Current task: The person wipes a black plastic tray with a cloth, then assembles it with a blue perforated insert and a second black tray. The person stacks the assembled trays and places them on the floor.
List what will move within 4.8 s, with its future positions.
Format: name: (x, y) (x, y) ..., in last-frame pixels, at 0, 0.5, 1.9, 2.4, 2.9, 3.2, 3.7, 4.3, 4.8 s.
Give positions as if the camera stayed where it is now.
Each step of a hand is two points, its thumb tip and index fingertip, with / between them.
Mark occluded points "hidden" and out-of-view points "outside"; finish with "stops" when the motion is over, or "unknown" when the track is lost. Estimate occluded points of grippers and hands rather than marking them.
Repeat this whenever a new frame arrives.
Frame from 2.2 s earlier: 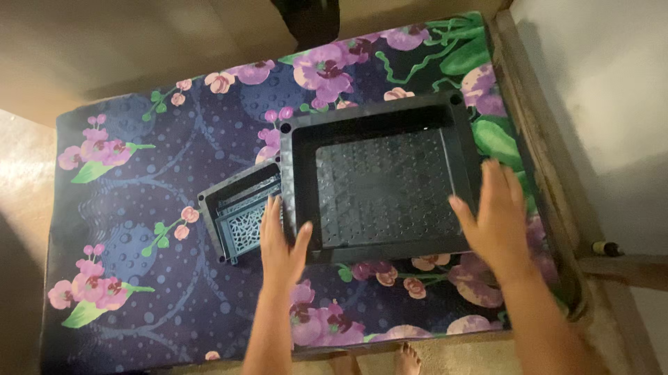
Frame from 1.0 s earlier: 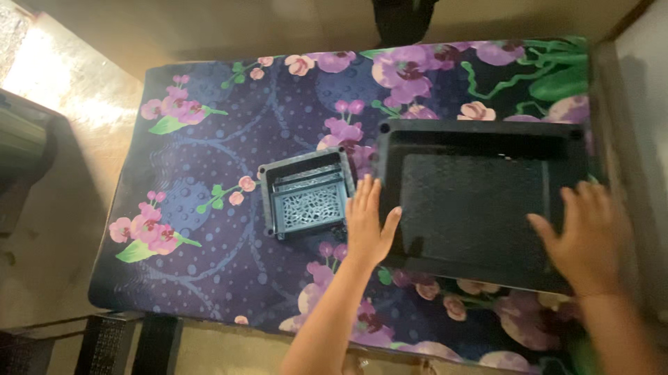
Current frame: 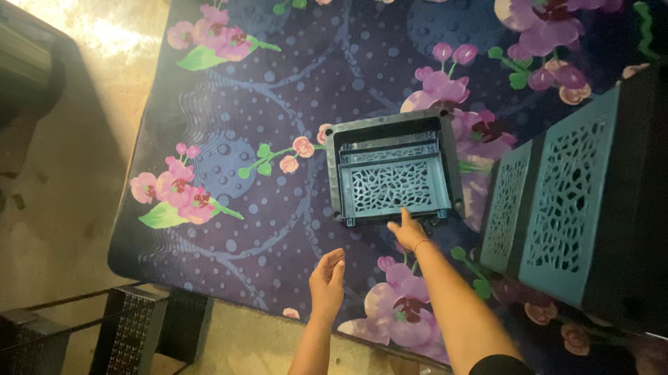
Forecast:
blue perforated side panel: (391, 187) (385, 197) outside outside (665, 203) outside outside outside outside
left hand: (341, 263)/(340, 253) (326, 243)/(304, 237) outside outside outside outside outside/(653, 305) outside/(594, 295) (372, 247)/(381, 230)
right hand: (387, 222)/(402, 207) (407, 208)/(413, 212) (637, 197)/(618, 215) (627, 222)/(655, 180) (577, 227)/(606, 184) (578, 241)/(607, 205) (580, 238)/(616, 187) (645, 318)/(657, 290) (394, 218)/(394, 213)

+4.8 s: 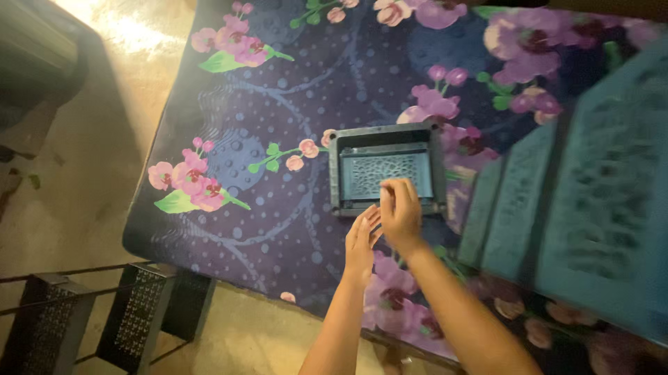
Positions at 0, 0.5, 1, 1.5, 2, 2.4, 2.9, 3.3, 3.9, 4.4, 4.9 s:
blue perforated side panel: (611, 198) (611, 198) (611, 198) (611, 198) (611, 198) (611, 198) (611, 198) (611, 198) (611, 198) (611, 198) (521, 205)
blue perforated side panel: (384, 175) (395, 169) (385, 173) (310, 151) hidden outside outside outside outside outside outside
left hand: (365, 222)/(374, 209) (349, 225)/(350, 212) (342, 234)/(339, 219) (344, 238)/(325, 219) outside/(457, 318) outside outside outside outside outside (548, 231)/(528, 154)
right hand: (386, 193)/(386, 189) (392, 196)/(391, 193) (383, 181)/(382, 174) (318, 230)/(322, 210) unknown

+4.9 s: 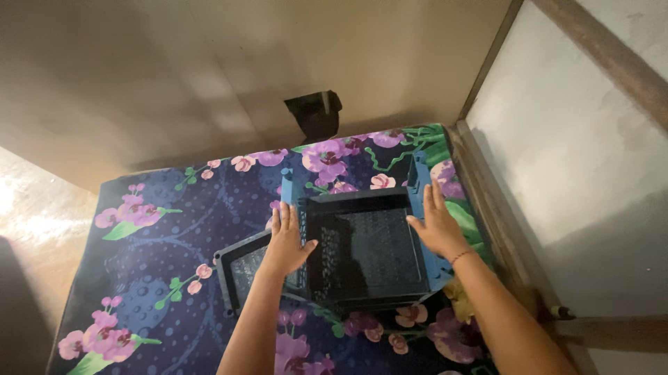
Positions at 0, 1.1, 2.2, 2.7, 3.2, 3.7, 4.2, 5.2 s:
blue perforated side panel: (429, 221) (358, 231) (358, 231) (358, 231) (358, 231) hidden hidden hidden
black plastic tray: (247, 273) (247, 273) (273, 253) (209, 253) (153, 269) (321, 208) (376, 218) (373, 221)
left hand: (315, 241)/(288, 207) (242, 241)/(238, 227) (242, 297)/(229, 290) (148, 298)/(143, 291) (94, 353)/(53, 345) (256, 274)/(217, 252) (307, 263)/(286, 243) (285, 270)/(284, 264)
right hand: (409, 219)/(430, 185) (299, 283)/(297, 266) (316, 259)/(326, 254) (266, 260)/(281, 252) (246, 260)/(258, 231) (404, 225)/(423, 202) (450, 245)/(471, 226) (452, 255)/(459, 239)

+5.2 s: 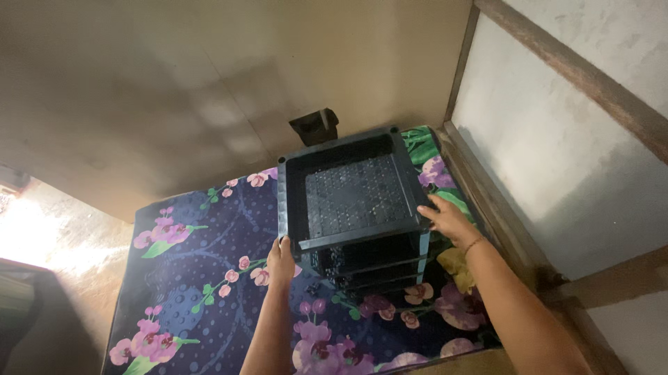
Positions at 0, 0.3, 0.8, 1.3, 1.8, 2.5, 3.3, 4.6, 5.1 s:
black plastic tray: (353, 192) (357, 195) (355, 191) (353, 191) (351, 193) (350, 194) (351, 190) (377, 206) (380, 209)
left hand: (284, 239)/(285, 237) (286, 242)/(293, 247) (288, 247)/(293, 245) (285, 242)/(289, 243) (284, 241)/(292, 243) (282, 244)/(289, 247) (284, 241)/(294, 245) (324, 214)/(300, 190) (332, 207)/(305, 179)
right hand: (420, 209)/(428, 197) (428, 208)/(437, 201) (428, 210)/(429, 216) (429, 206)/(423, 212) (425, 208)/(423, 208) (419, 207)/(423, 215) (424, 210)/(424, 221) (409, 205)/(428, 175) (410, 206)/(428, 174)

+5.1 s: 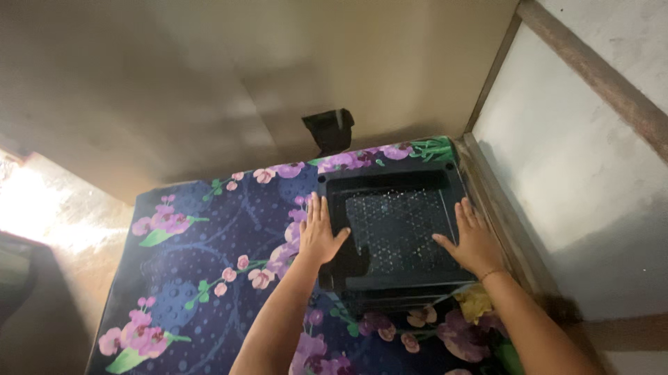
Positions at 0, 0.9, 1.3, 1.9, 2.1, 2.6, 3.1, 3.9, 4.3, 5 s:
black plastic tray: (395, 227) (401, 219) (439, 217) stops
small black plastic cap: hidden hidden hidden hidden hidden (321, 297) (261, 279) (309, 285) (303, 289) hidden
left hand: (349, 231)/(322, 197) (334, 248)/(313, 224) (275, 276)/(287, 267) (286, 318)/(290, 314) (290, 323)/(294, 317) (289, 322)/(291, 316) (263, 286)/(265, 278) (311, 290)/(311, 281) (306, 292)/(305, 283) (280, 286)/(282, 280)
right hand: (436, 238)/(459, 204) (441, 229)/(461, 201) (318, 299)/(314, 285) (321, 312)/(320, 304) (325, 312)/(321, 299) (320, 304)/(320, 295) (268, 285)/(271, 273) (316, 293)/(317, 281) (310, 300)/(308, 286) (314, 288)/(313, 285)

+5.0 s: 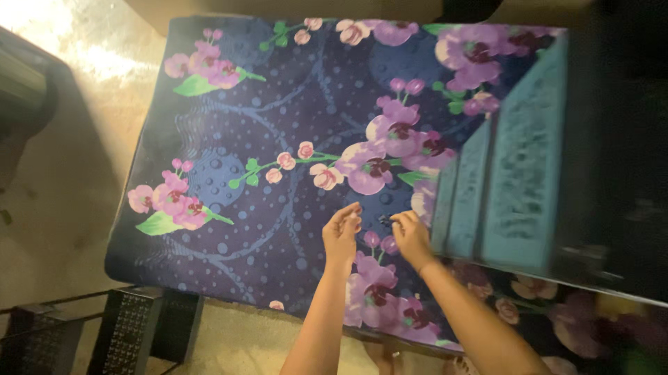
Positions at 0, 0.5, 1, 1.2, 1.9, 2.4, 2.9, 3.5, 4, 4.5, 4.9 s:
small black plastic cap: hidden (394, 209) (354, 203) (390, 226) outside outside outside hidden hidden hidden hidden
small black plastic cap: hidden (375, 202) (375, 202) (375, 202) (375, 202) (375, 202) (375, 202) (375, 202) (375, 202) (380, 203) (341, 197)
left hand: (355, 215)/(357, 206) (348, 217)/(349, 209) (352, 201)/(353, 190) (368, 217)/(371, 203) outside outside outside (547, 251)/(580, 243) (363, 202)/(360, 189) (360, 214)/(357, 203) (340, 197)/(339, 186)
right hand: (395, 223)/(393, 218) (391, 212)/(394, 205) (346, 207)/(350, 195) (384, 256)/(402, 222) outside outside outside (537, 343)/(546, 335) (377, 207)/(374, 200) (384, 208)/(383, 205) (345, 192)/(341, 180)

